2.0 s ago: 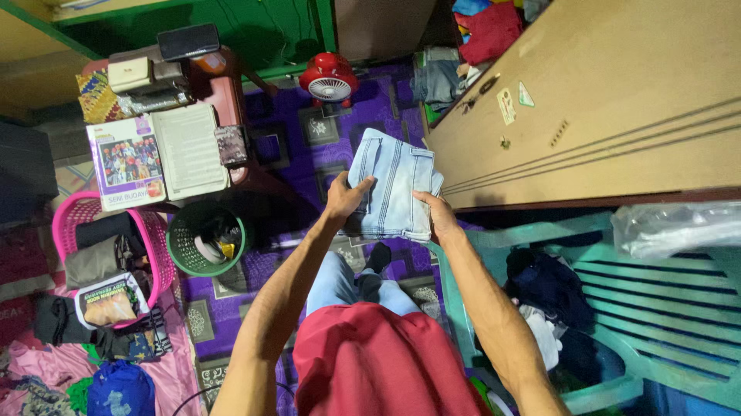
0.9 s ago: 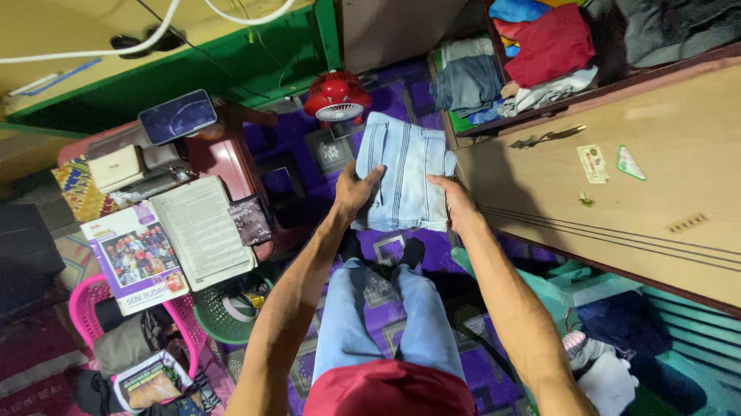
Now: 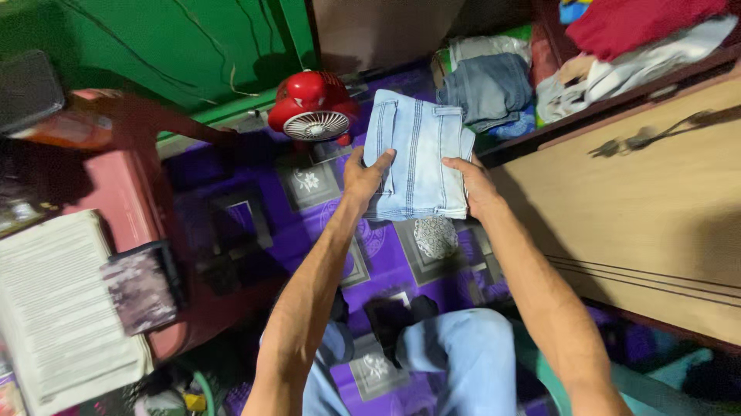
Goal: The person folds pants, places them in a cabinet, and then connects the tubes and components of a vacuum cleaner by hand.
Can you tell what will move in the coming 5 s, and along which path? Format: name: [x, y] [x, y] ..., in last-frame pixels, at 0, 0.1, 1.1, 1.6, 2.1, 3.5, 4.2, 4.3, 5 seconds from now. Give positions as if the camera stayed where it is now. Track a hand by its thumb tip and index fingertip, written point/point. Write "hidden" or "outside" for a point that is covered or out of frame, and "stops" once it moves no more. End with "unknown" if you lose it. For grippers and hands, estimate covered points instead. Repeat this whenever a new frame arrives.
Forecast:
folded light blue jeans: [417, 157] [419, 140] [468, 70] [471, 48] [492, 29] outside [506, 99] stops
left hand: [392, 153]/[381, 151] [391, 131]/[381, 129] [452, 44]/[442, 42] [462, 17]/[448, 15] [479, 12]/outside [483, 37]/outside [445, 49]/[465, 11] [444, 46]/[467, 5] [484, 64]/[515, 17]
right hand: [447, 163]/[445, 146] [442, 142]/[440, 128] [495, 66]/[495, 58] [500, 49]/[500, 40] [496, 53]/[512, 37] [483, 42]/[533, 15] [460, 65]/[504, 26] [460, 68]/[503, 29] [491, 94]/[540, 52]

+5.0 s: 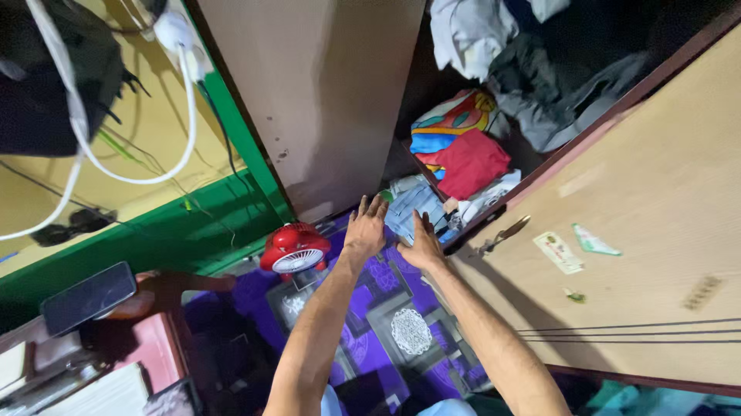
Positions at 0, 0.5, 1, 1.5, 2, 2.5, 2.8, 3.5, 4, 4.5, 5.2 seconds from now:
left hand: [379, 231]/[385, 198] [401, 268]/[400, 238] [442, 376]/[436, 336] outside outside outside outside outside outside outside outside
right hand: [397, 246]/[418, 208] [419, 295]/[441, 248] [465, 404]/[493, 349] outside outside outside outside outside outside outside outside

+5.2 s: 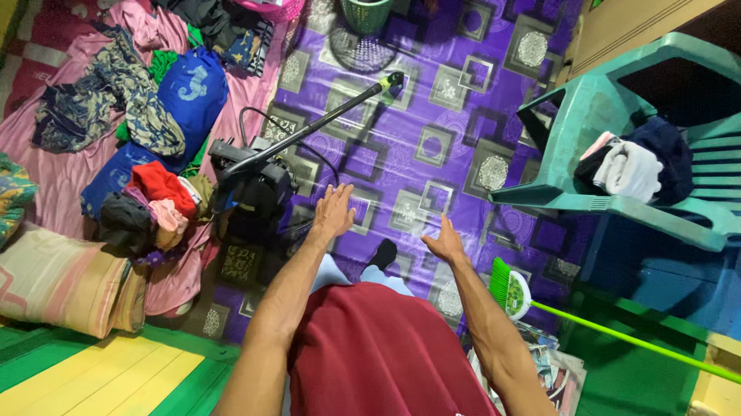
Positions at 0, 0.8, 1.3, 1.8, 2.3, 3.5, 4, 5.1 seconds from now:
black vacuum wand with hose: [303, 132] [303, 132] [303, 132] [303, 117] [318, 122] [353, 178] [331, 216] [375, 232]
left hand: [353, 211]/[349, 186] [275, 198]/[272, 174] [247, 182]/[242, 159] [239, 184]/[227, 173] [267, 199]/[254, 190] [336, 249]/[328, 209] [305, 282]/[309, 237] [344, 297]/[353, 255]
right hand: [422, 237]/[445, 212] [345, 233]/[368, 209] [321, 232]/[345, 214] [328, 250]/[351, 236] [314, 236]/[334, 226] [320, 248]/[353, 232] [287, 285]/[323, 260] [321, 285]/[358, 275]

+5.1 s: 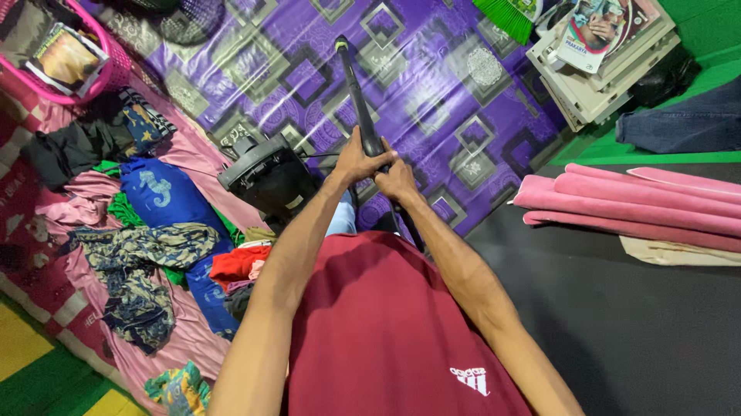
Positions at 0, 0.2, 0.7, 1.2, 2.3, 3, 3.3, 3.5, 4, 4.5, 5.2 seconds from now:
black vacuum wand with hose: [359, 102] [357, 85] [357, 85] [347, 100] [355, 114] [362, 151] [368, 169] [370, 162] [366, 116] [370, 80] [384, 124]
left hand: [395, 155]/[365, 131] [391, 136]/[364, 113] [360, 103]/[363, 121] [355, 124]/[354, 134] [373, 148]/[351, 145] [369, 189]/[358, 182] [378, 213]/[365, 203] [381, 206]/[370, 199] [375, 158]/[360, 147] [373, 141]/[364, 128] [381, 209]/[384, 171]
right hand: [374, 172]/[386, 135] [374, 155]/[380, 118] [364, 152]/[380, 114] [357, 180]/[368, 138] [381, 195]/[372, 151] [383, 243]/[378, 195] [391, 269]/[389, 220] [389, 257]/[388, 210] [379, 202]/[381, 158] [389, 158]/[383, 116] [390, 218]/[394, 172]

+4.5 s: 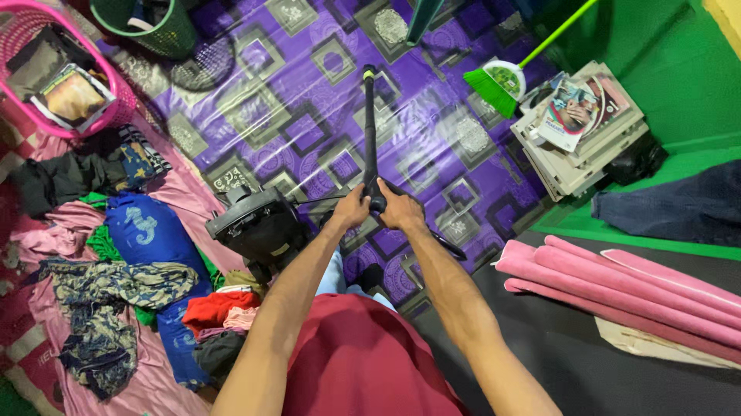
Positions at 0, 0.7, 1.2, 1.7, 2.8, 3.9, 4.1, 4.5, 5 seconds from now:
black vacuum wand with hose: [370, 141] [381, 185] [390, 214] [397, 176] [407, 76] [394, 133] [392, 120] [385, 86] [385, 83]
left hand: [369, 198]/[361, 184] [372, 265]/[377, 229] [380, 302]/[399, 265] [389, 264]/[406, 237] [398, 155]/[415, 132] [401, 239]/[417, 213] [395, 216]/[413, 194] [389, 177]/[405, 157] [389, 173]/[403, 152]
right hand: [383, 216]/[380, 177] [379, 276]/[386, 231] [400, 320]/[410, 291] [406, 280]/[418, 260] [418, 159]/[425, 147] [414, 240]/[422, 220] [410, 219]/[418, 202] [406, 176]/[413, 164] [406, 173]/[411, 163]

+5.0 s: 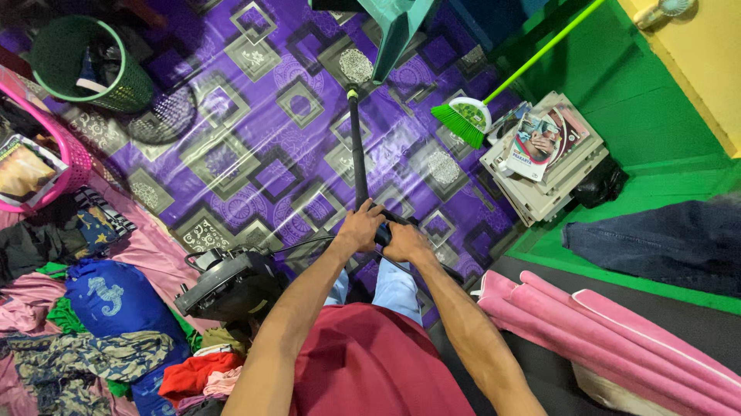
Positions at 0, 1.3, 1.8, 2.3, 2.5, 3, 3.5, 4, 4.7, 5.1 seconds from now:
black vacuum wand with hose: [358, 157] [375, 183] [374, 153] [379, 183] [383, 207] [396, 275] [399, 348] [406, 288] [406, 273] [403, 328]
left hand: [370, 242]/[382, 219] [378, 272]/[395, 252] [374, 237]/[391, 215] [378, 271]/[394, 246] [379, 297]/[397, 272] [387, 355]/[403, 334] outside/[404, 406] [395, 357]/[412, 342] [394, 349]/[410, 331] [400, 402]/[412, 385]
right hand: [387, 248]/[391, 233] [396, 280]/[401, 264] [395, 242]/[398, 227] [395, 278]/[402, 262] [398, 311]/[405, 291] [408, 382]/[411, 358] outside [416, 382]/[416, 357] [410, 377]/[414, 349] outside

